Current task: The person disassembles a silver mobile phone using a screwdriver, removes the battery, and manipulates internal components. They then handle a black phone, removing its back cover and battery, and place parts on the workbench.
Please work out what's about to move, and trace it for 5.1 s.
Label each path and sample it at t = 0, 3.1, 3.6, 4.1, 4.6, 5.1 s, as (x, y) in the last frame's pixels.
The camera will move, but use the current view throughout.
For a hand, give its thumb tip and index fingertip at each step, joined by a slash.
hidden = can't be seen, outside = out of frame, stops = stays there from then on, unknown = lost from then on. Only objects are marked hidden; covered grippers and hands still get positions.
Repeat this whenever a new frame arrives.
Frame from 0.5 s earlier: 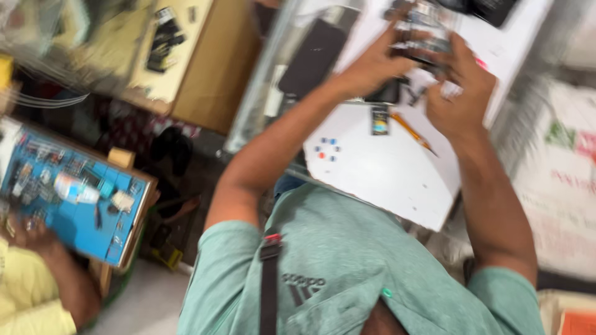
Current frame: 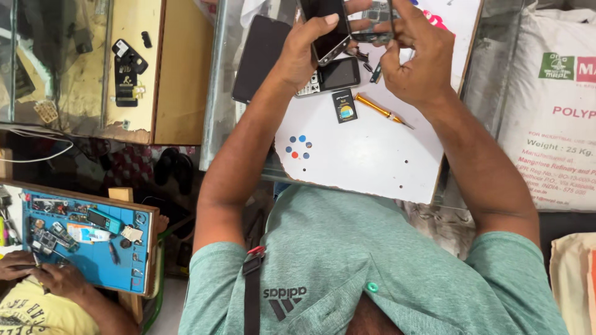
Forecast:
phone display panel with silver back and orange flex cable: (325, 26) (356, 49) (375, 46) (373, 46) (380, 50) (377, 49)
black phone inner frame: (374, 22) (365, 47) (393, 31) (388, 33) (398, 36) (391, 38)
left hand: (332, 21)/(356, 2) (383, 79)/(378, 35) (391, 87)/(395, 6) (387, 84)/(379, 9) (393, 82)/(382, 6) (395, 85)/(387, 14)

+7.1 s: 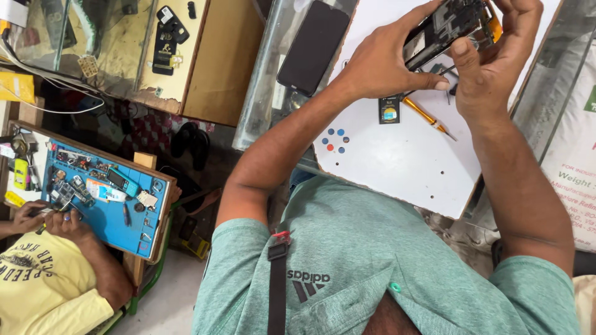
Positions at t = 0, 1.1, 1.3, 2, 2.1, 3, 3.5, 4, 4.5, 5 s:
phone display panel with silver back and orange flex cable: (447, 42) (432, 46) (439, 50) (431, 59) (435, 61) (448, 62) (446, 56) (447, 58) (437, 64) (435, 67)
black phone inner frame: (447, 28) (440, 31) (427, 34) (419, 42) (421, 43) (445, 39) (439, 39) (444, 37) stops
left hand: (439, 89)/outside (437, 78)/(428, 2) (431, 71)/(429, 9) (427, 67)/(424, 16) (426, 67)/(424, 21) (431, 69)/(436, 11) (433, 67)/(436, 6) (436, 72)/(443, 8) (434, 69)/(444, 4) (432, 75)/(443, 8)
right hand: (455, 54)/outside (469, 34)/(473, 7) (482, 24)/(478, 14) (466, 27)/(468, 29) (470, 25)/(465, 33) (474, 27)/(473, 20) (473, 24)/(472, 16) (464, 24)/(474, 19) (466, 25)/(471, 18) (452, 31)/(469, 26)

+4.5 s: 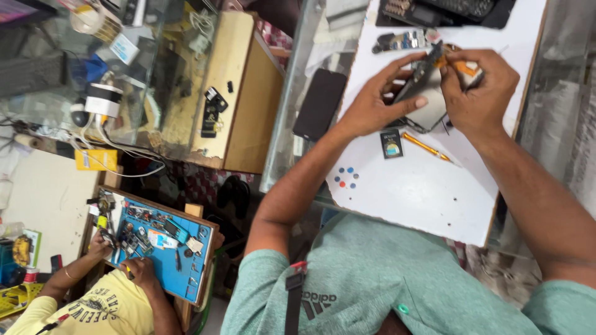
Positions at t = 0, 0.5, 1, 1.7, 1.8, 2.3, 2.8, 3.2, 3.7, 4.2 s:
phone display panel with silver back and orange flex cable: (431, 98) (431, 100) (434, 101) (428, 103) (428, 103) (435, 96) (412, 101) (398, 85) stops
black phone inner frame: (416, 78) (417, 76) (417, 75) (395, 68) (397, 69) (396, 78) (369, 81) stops
left hand: (425, 103)/(424, 50) (425, 108)/(424, 53) (424, 106)/(422, 54) (398, 95)/(388, 45) (399, 98)/(389, 48) (409, 83)/(406, 51) (394, 72)/(436, 98) (378, 62)/(424, 73) (376, 60)/(422, 73) (382, 63)/(419, 74)
right hand: (452, 63)/(453, 57) (441, 69)/(455, 63) (446, 69)/(454, 65) (443, 72)/(450, 69) (441, 72)/(448, 70) (455, 69)/(459, 63) (426, 86)/(442, 64) (387, 137)/(407, 70) (392, 136)/(406, 77) (401, 127)/(410, 76)

